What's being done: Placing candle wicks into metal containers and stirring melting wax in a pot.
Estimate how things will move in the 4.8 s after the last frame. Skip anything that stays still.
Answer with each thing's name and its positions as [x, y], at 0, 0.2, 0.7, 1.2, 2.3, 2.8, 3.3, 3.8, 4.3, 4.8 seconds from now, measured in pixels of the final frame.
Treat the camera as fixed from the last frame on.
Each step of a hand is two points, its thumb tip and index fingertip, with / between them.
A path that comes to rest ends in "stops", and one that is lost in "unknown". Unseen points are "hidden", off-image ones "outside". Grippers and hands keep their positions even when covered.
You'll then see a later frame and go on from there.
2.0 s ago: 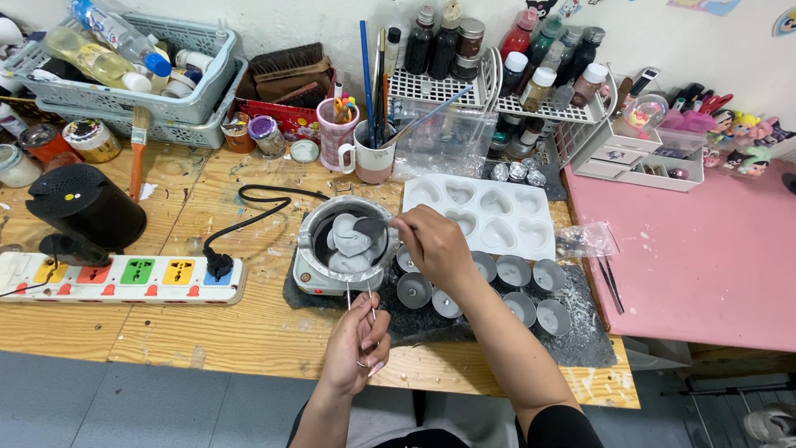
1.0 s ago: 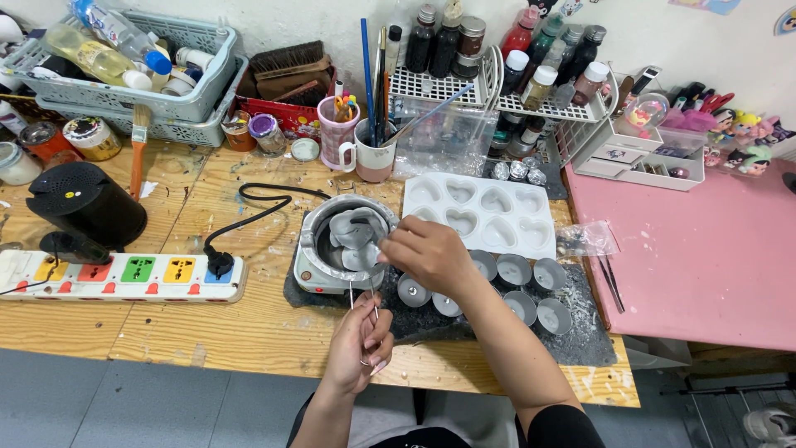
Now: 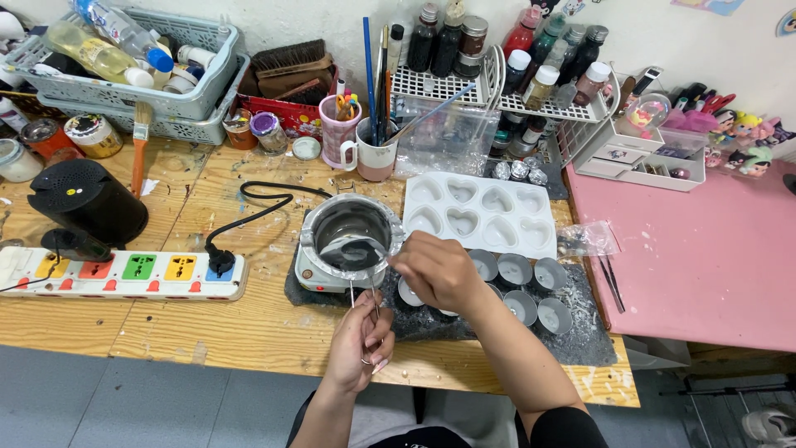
metal spoon: [372, 248] [379, 243] [377, 242] [376, 256] [386, 239] [377, 232] [375, 239] [373, 248] [376, 233] [388, 235]
right hand: [394, 264]/[394, 262] [405, 238]/[401, 244] [387, 255]/[393, 251] [384, 249]/[390, 243] [405, 212]/[397, 227] [421, 201]/[406, 217] [384, 246]/[382, 233] [382, 253]/[378, 237] [386, 246]/[384, 238] [409, 208]/[399, 226]

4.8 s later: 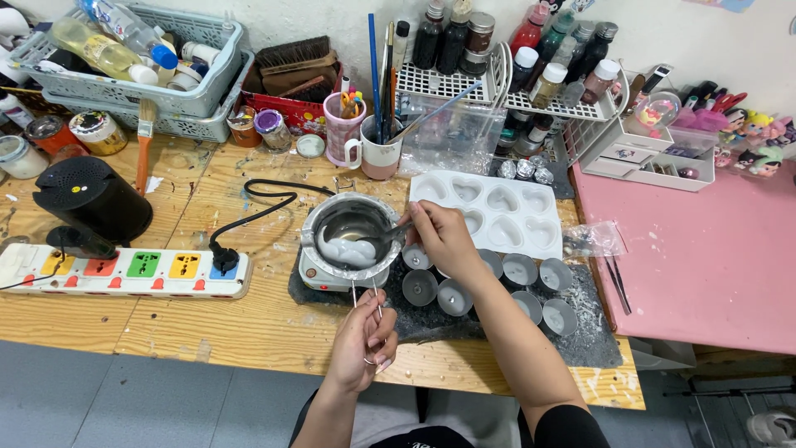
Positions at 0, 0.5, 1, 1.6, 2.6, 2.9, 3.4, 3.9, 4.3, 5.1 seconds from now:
metal spoon: [391, 234] [391, 243] [399, 242] [393, 218] [398, 214] [395, 223] stops
right hand: [412, 207]/[402, 225] [411, 205]/[401, 228] [441, 190]/[424, 216] [411, 224]/[406, 222] [421, 215]/[416, 217] [428, 213]/[419, 219] [429, 202]/[419, 215] [415, 217]/[408, 218] [419, 213]/[412, 217] [412, 210]/[408, 215]

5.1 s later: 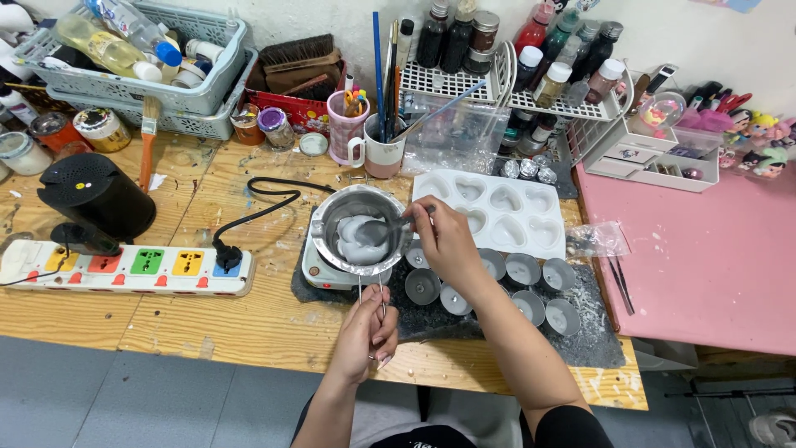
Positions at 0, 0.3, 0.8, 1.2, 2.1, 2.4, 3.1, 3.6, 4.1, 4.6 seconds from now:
metal spoon: [393, 225] [395, 227] [397, 222] [394, 226] [394, 224] [394, 224] [398, 230] [397, 226] [395, 231] [405, 209]
right hand: [415, 209]/[410, 214] [426, 211]/[418, 219] [422, 207]/[415, 213] [414, 207]/[407, 214] [414, 213]/[410, 216] [413, 217]/[409, 217] [418, 216]/[414, 220] [422, 205]/[414, 213] [424, 199]/[412, 213] [449, 188]/[434, 195]

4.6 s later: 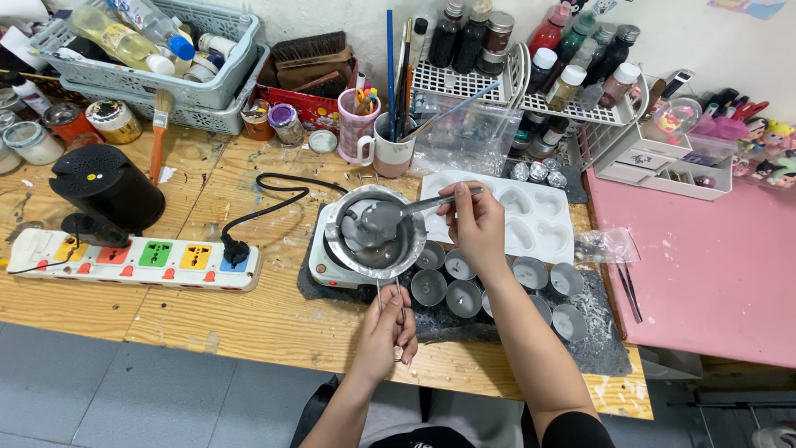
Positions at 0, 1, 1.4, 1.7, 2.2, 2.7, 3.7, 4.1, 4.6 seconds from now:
metal spoon: [414, 208] [408, 231] [419, 226] [417, 212] [403, 195] [407, 227] [408, 221] [411, 195] [406, 229]
right hand: [460, 188]/[444, 194] [436, 203]/[429, 212] [439, 197]/[430, 213] [461, 184]/[445, 195] [441, 214]/[432, 211] [431, 213]/[425, 216] [452, 190]/[435, 202] [456, 190]/[440, 191] [437, 224]/[429, 220]

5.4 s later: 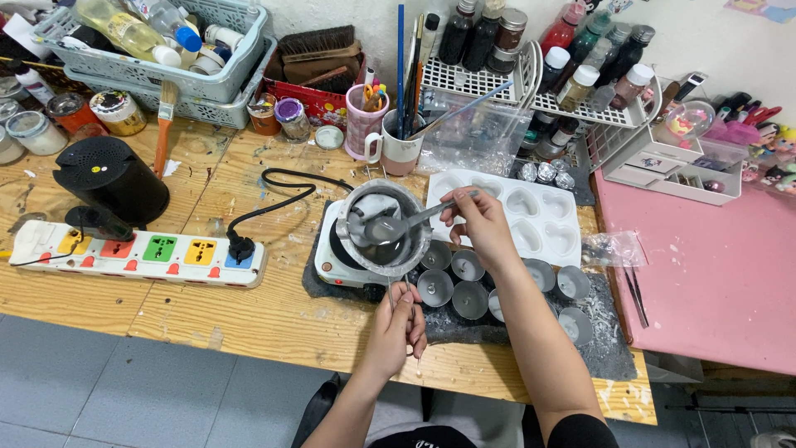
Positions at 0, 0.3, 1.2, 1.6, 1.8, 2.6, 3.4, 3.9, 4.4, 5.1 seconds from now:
metal spoon: [417, 219] [423, 204] [416, 228] [413, 230] [414, 229] [423, 192] [415, 233] [427, 196] [425, 193] [418, 231]
right hand: [459, 191]/[444, 202] [473, 186]/[456, 192] [441, 224]/[434, 222] [442, 202]/[433, 215] [450, 197]/[437, 210] [463, 207]/[452, 203] [444, 202]/[433, 217] [479, 186]/[461, 189] [466, 208]/[456, 203] [444, 206]/[434, 217]

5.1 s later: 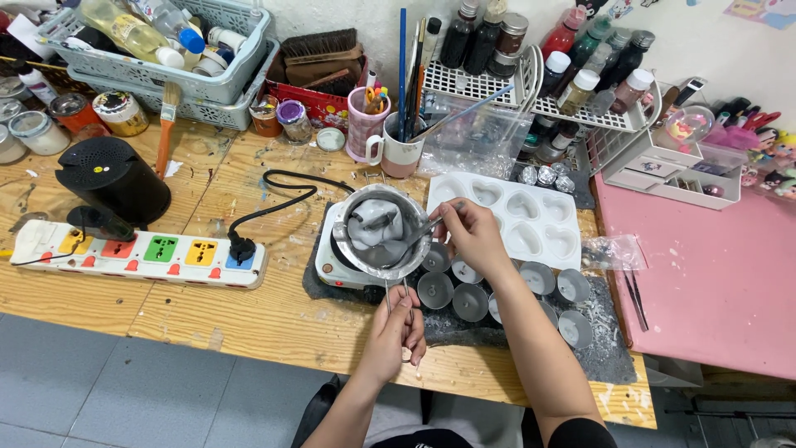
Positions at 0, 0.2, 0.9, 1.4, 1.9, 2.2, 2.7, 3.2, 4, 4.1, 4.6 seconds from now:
metal spoon: [418, 233] [413, 235] [421, 195] [418, 228] [423, 234] [420, 232] [424, 197] [420, 195] [419, 210] stops
right hand: [444, 208]/[434, 219] [444, 204]/[432, 219] [463, 195]/[447, 193] [450, 225]/[444, 225] [447, 204]/[437, 218] [454, 200]/[441, 213] [474, 189]/[456, 190] [457, 211]/[448, 208] [441, 222]/[434, 218] [450, 213]/[439, 211] [450, 213]/[443, 215]

